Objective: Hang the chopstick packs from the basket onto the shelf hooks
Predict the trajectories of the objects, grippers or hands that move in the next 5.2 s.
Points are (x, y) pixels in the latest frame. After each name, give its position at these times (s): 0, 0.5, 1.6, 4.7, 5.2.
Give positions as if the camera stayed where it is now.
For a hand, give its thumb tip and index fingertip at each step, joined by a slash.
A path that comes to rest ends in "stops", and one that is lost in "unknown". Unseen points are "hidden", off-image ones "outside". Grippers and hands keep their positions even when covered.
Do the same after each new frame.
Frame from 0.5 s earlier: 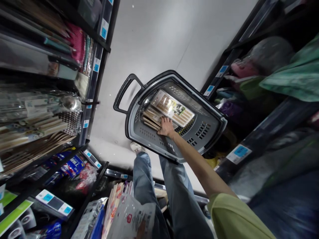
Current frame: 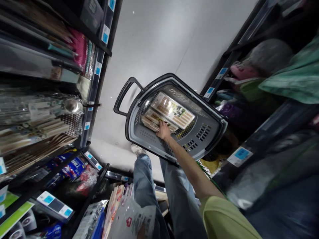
bunch of panda-label chopstick packs: (155, 121) (175, 130) hidden hidden hidden
white plastic packet with red logo: hidden (145, 173) (162, 145) stops
right hand: (157, 134)/(159, 121) (177, 136)/(178, 131) unknown

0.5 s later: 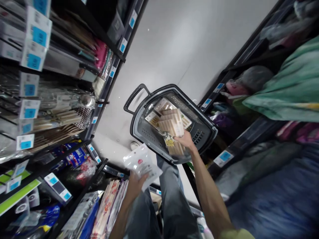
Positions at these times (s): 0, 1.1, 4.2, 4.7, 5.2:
white plastic packet with red logo: (143, 166) (160, 144) stops

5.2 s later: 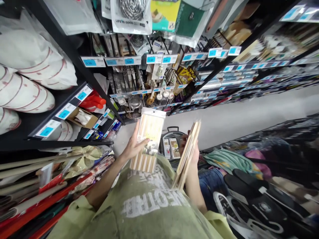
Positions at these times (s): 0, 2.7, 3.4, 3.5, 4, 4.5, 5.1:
bunch of panda-label chopstick packs: (148, 141) (159, 141) (164, 135) (172, 122) (212, 50) (200, 88) (214, 73)
right hand: (195, 138)/(187, 136) (165, 123)/(176, 116) (165, 123)/(170, 114) (170, 113)/(176, 104) (202, 48)/(212, 33) (211, 56)/(199, 64) (231, 42)/(213, 52)

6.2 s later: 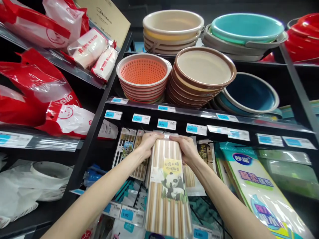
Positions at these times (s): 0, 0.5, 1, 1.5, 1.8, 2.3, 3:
bunch of panda-label chopstick packs: (167, 187) (161, 171) (159, 172) (154, 178) (151, 184) outside outside
left hand: (167, 136)/(163, 135) (163, 129)/(161, 126) (164, 127)/(160, 126) (165, 175)/(154, 152) (144, 162)/(143, 149) outside outside
right hand: (168, 138)/(171, 139) (168, 131)/(169, 128) (168, 131)/(168, 129) (175, 137)/(172, 144) (166, 140)/(159, 131) outside outside

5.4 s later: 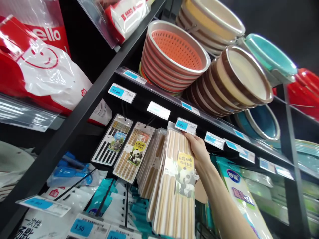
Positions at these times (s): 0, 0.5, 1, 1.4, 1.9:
panda-label chopstick pack: (175, 181) (176, 179) (168, 171) stops
right hand: (183, 133)/(182, 132) (173, 135)/(175, 137) (171, 229)/(167, 201) outside outside

